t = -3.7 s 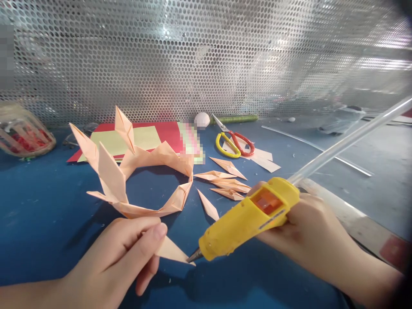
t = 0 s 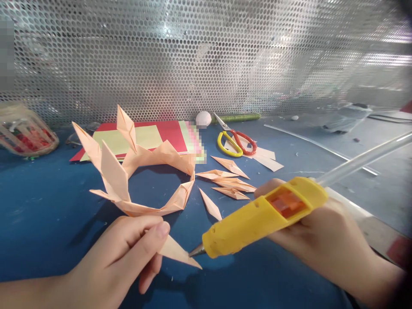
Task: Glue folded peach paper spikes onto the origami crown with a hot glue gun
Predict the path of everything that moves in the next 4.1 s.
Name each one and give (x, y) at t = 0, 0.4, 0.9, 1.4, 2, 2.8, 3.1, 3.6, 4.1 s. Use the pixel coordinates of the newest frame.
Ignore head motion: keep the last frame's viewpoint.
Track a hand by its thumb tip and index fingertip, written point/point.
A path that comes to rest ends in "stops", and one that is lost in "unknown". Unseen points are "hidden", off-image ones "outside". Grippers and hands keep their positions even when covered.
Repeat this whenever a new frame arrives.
yellow hot glue gun: (265, 215) (264, 218) (266, 215) (264, 214) (260, 212) (273, 155) (264, 153) (250, 155) (252, 155)
folded peach paper spike: (167, 246) (166, 245) (166, 244) (166, 244) (165, 241) (166, 244) (167, 247) (152, 234) (132, 217)
left hand: (171, 224)/(145, 275) (172, 221)/(147, 274) (169, 221)/(145, 274) (173, 224)/(146, 272) (173, 221)/(148, 268) (171, 221)/(150, 268) (168, 223)/(143, 273) unknown
right hand: (254, 215)/(257, 220) (255, 217)/(256, 218) (257, 216)/(257, 219) (257, 217)/(258, 219) (249, 208)/(253, 216) (254, 171)/(282, 168) (263, 161)/(274, 156) (250, 173)/(240, 163) (174, 204)/(174, 183)

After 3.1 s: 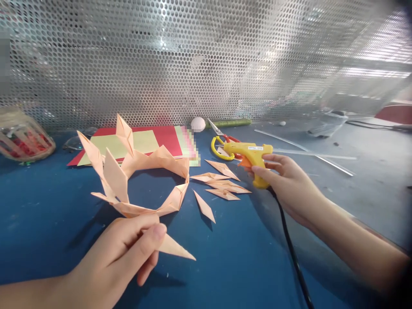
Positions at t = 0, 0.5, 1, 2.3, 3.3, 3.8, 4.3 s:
yellow hot glue gun: (252, 157) (238, 159) stops
folded peach paper spike: (164, 244) (150, 231) (132, 215) (146, 205) (146, 206) (146, 208) (148, 211)
right hand: (251, 165)/(262, 159) (239, 175)/(230, 166) (170, 205)/(170, 185) (160, 212)/(166, 209) (158, 212)/(167, 212) (156, 214)/(166, 211) (162, 211)/(167, 209)

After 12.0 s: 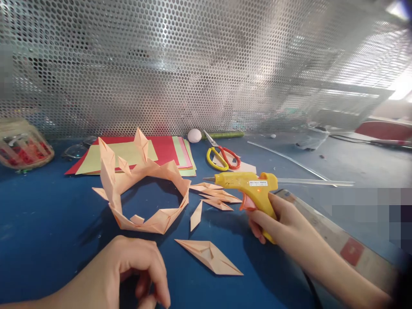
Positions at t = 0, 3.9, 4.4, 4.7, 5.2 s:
yellow hot glue gun: (252, 189) (257, 228) (260, 230) (261, 230) (261, 234)
right hand: (244, 211)/(253, 216) (265, 239)/(261, 246) (266, 236)/(259, 243) (268, 235)/(267, 248) (268, 238)/(258, 247)

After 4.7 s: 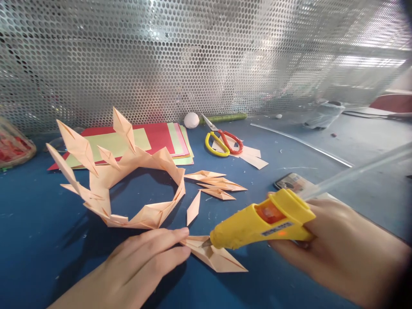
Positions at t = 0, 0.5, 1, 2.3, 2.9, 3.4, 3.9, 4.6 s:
yellow hot glue gun: (267, 221) (268, 226) (263, 229) (272, 238) (272, 224) (293, 157) (263, 156) (220, 154)
folded peach paper spike: (209, 257) (210, 263) (209, 263) (209, 263) (209, 263) (196, 284) outside outside
right hand: (276, 226)/(273, 241) (275, 230)/(264, 241) (271, 231)/(267, 246) (280, 235)/(276, 254) (278, 230)/(277, 242) (267, 172)/(287, 182) unknown

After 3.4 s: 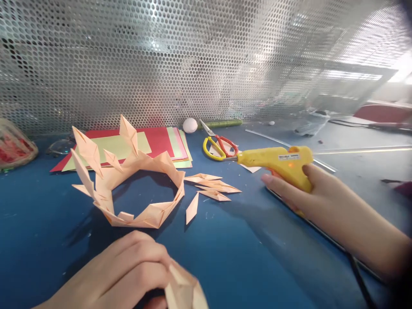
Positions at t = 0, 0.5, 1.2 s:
yellow hot glue gun: (282, 162) (255, 161) (218, 159)
folded peach paper spike: (196, 277) (181, 301) (175, 300)

